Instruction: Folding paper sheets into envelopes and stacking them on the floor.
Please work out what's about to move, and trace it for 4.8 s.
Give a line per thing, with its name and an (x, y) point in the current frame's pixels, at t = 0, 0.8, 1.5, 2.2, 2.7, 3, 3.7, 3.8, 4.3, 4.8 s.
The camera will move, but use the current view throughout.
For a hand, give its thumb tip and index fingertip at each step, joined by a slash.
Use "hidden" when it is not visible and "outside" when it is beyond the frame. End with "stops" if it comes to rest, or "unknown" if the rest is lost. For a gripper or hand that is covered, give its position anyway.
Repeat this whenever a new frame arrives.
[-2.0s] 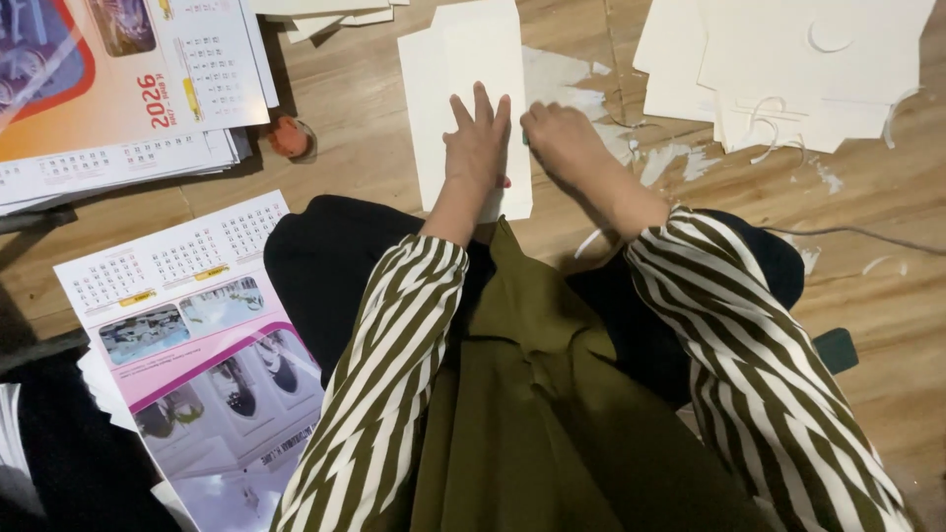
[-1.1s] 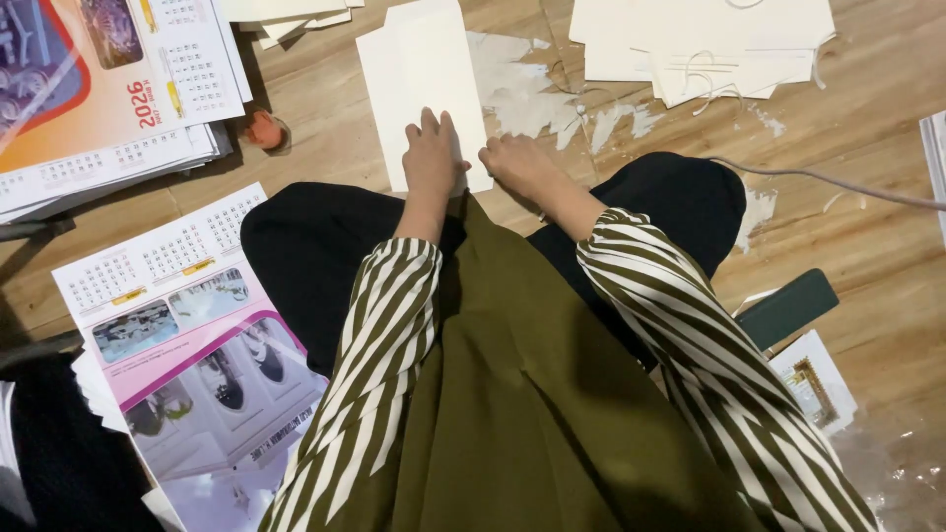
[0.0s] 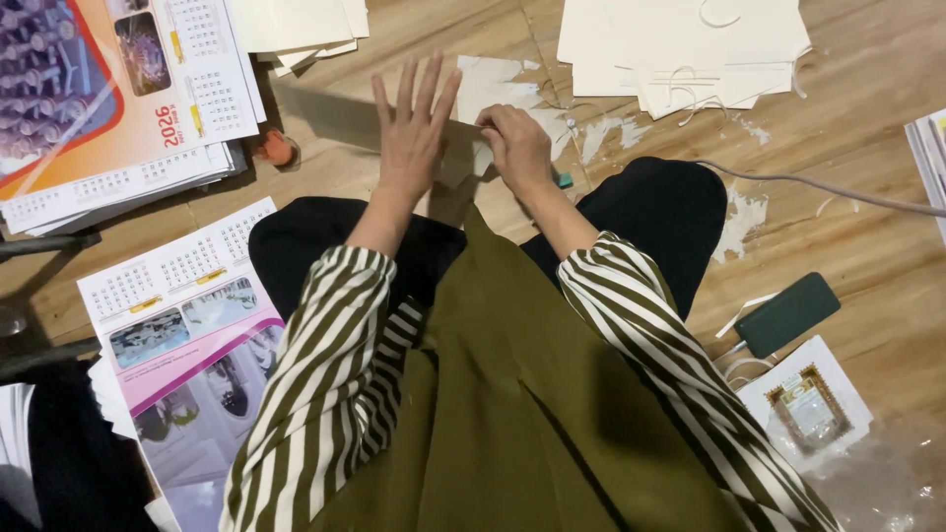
cream paper envelope sheet: (387, 127) (390, 87) (424, 101) (434, 104) (435, 109) (437, 111) (438, 111) (438, 111) (435, 113) (437, 120)
left hand: (423, 126)/(456, 69) (429, 78)/(438, 62) (441, 184)/(444, 176) (446, 180)/(447, 178) (436, 183)/(434, 179) (438, 185)/(436, 181) (435, 186)/(436, 180) (437, 190)/(432, 183) (450, 193)/(433, 187) (452, 192)/(430, 187)
right hand: (489, 132)/(481, 124) (479, 138)/(475, 124) (464, 176)/(466, 145) (480, 178)/(483, 171) (488, 178)/(491, 172) (487, 177)/(491, 170) (493, 176)/(494, 168) (496, 178)/(495, 170) (497, 182)/(497, 172) (506, 169)/(504, 168)

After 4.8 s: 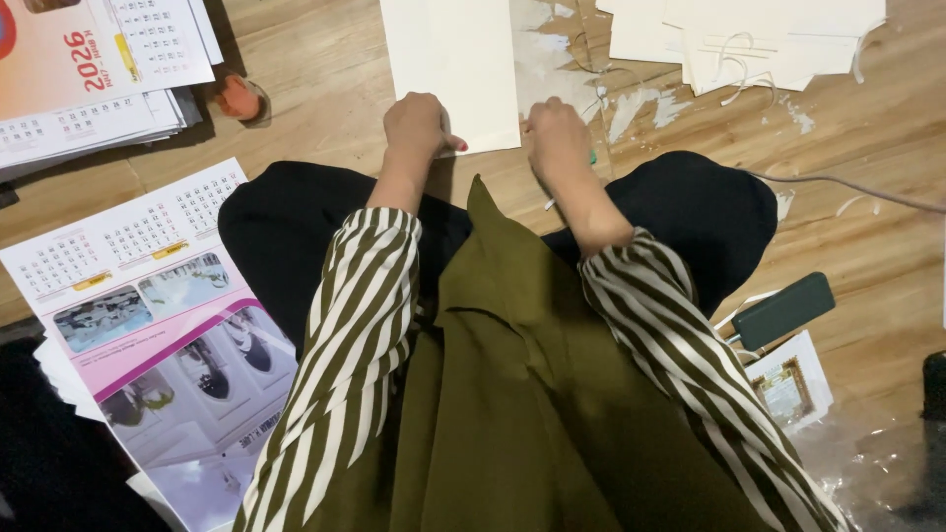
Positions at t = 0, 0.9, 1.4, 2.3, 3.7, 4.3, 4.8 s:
cream paper envelope sheet: (451, 56) (455, 74) (450, 64) (453, 64) (449, 59) (450, 50) (458, 32)
left hand: (465, 152)/(439, 143) (460, 160)/(433, 136) (444, 152)/(433, 131) (466, 158)/(432, 133) (464, 153)/(430, 128) (489, 171)/(483, 137) (463, 125)/(468, 112)
right hand: (537, 133)/(534, 131) (483, 195)/(461, 161) (498, 195)/(478, 163) (547, 183)/(551, 163) (530, 183)/(517, 144) (517, 139)/(517, 133) (518, 111)/(512, 115)

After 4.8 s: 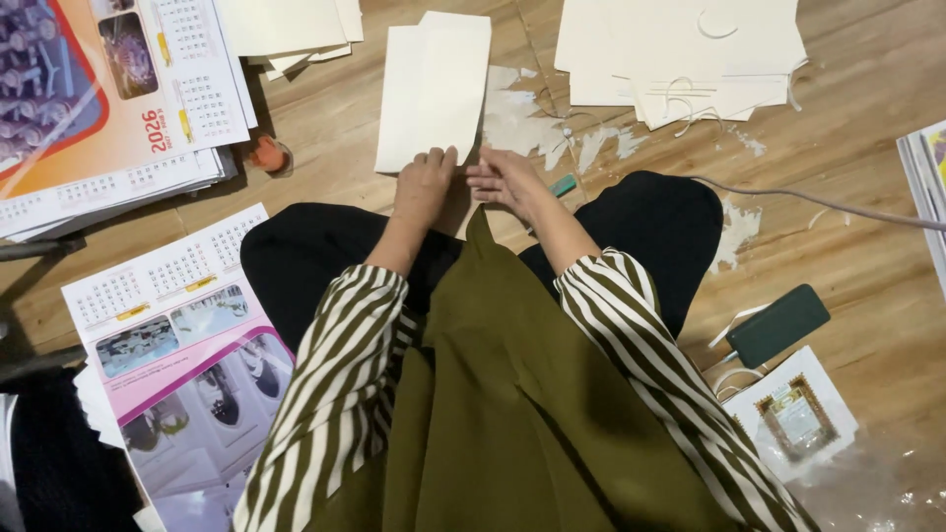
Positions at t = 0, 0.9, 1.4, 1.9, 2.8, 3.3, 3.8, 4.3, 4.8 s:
cream paper envelope sheet: (435, 93) (427, 153) (416, 155) (427, 148) (455, 111) (444, 110) (434, 116) stops
left hand: (444, 163)/(447, 153) (411, 207)/(424, 169) (483, 140)/(484, 159) (482, 154)/(477, 154) (469, 197)/(474, 192) (470, 192)/(469, 185) (463, 184)/(461, 184) stops
right hand: (484, 148)/(484, 154) (497, 176)/(514, 150) (495, 162)/(489, 139) (505, 151)/(527, 130) (490, 194)/(503, 204) (493, 179)/(498, 172) (482, 235)/(478, 180) (473, 241)/(476, 183) (467, 248)/(460, 198)

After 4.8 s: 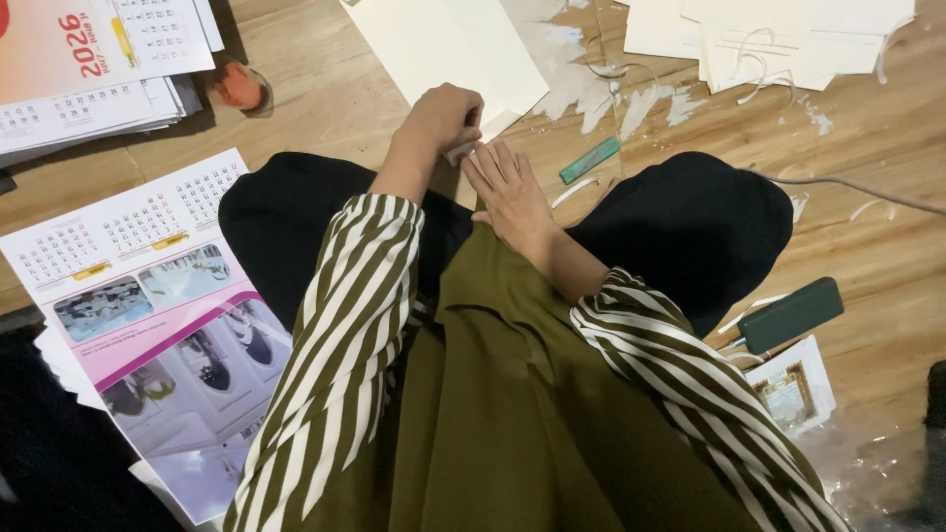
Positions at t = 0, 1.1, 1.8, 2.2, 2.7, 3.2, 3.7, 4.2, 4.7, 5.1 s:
right hand: (472, 213)/(469, 154) (474, 215)/(467, 164) (474, 211)/(467, 160) (486, 203)/(476, 154) (483, 209)/(472, 158) (483, 204)/(485, 147) (483, 200)/(495, 137) (489, 195)/(509, 134) (482, 210)/(486, 147) (468, 221)/(461, 167)

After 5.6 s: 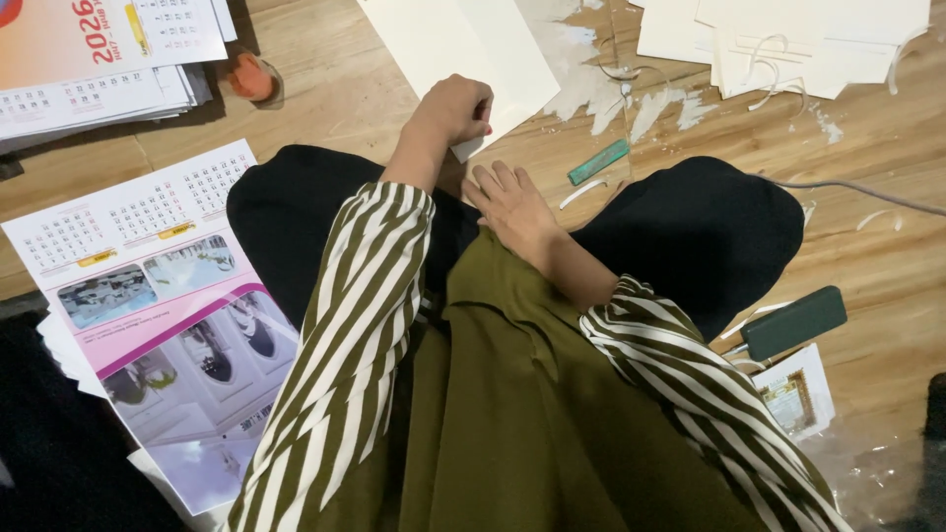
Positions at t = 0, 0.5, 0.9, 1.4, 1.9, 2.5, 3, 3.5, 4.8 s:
cream paper envelope sheet: (458, 47) (458, 47) (455, 46) (455, 44) (455, 32) (455, 27) (450, 36) (451, 54) (441, 51)
left hand: (483, 132)/(477, 125) (482, 133)/(478, 124) (481, 132)/(477, 122) (482, 131)/(477, 122) (477, 126)/(475, 115) outside outside (358, 5)/outside (380, 102)/(379, 98)
right hand: (483, 216)/(471, 176) (516, 176)/(512, 127) (525, 161)/(538, 114) (520, 160)/(534, 113) (497, 181)/(483, 139) (487, 175)/(500, 136) (487, 175)/(495, 142) (497, 148)/(518, 103) (550, 91)/(564, 64)

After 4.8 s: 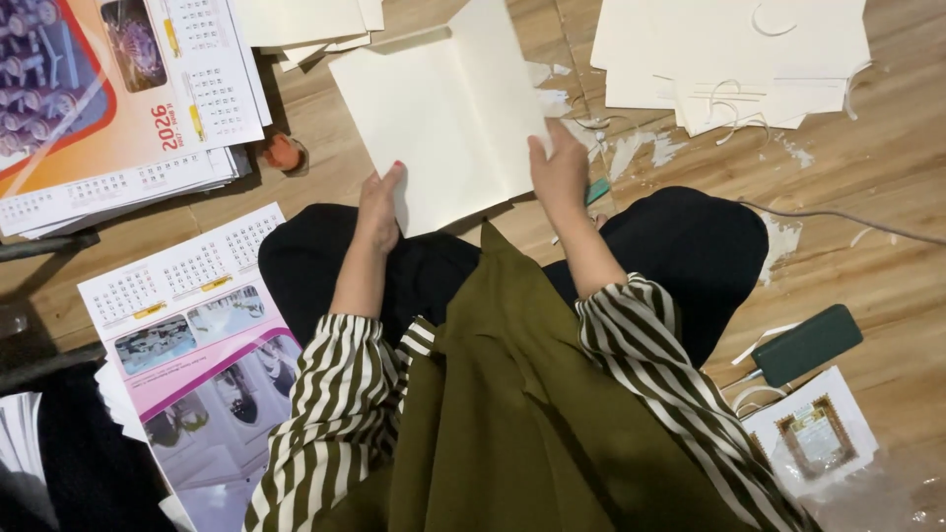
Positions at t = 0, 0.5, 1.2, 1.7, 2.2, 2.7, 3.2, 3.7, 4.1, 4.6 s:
left hand: (395, 165)/(395, 163) (471, 231)/(454, 143) (468, 206)/(458, 100) (453, 182)/(443, 69) (450, 189)/(449, 72) (455, 190)/(449, 73) stops
right hand: (531, 142)/(540, 121) (504, 162)/(493, 148) (479, 197)/(479, 138) (471, 191)/(473, 114) (472, 176)/(472, 105) (461, 47)/(463, 44) (458, 31)/(454, 29) (454, 24)/(457, 26) (458, 27)/(458, 28) (460, 35)/(453, 30)

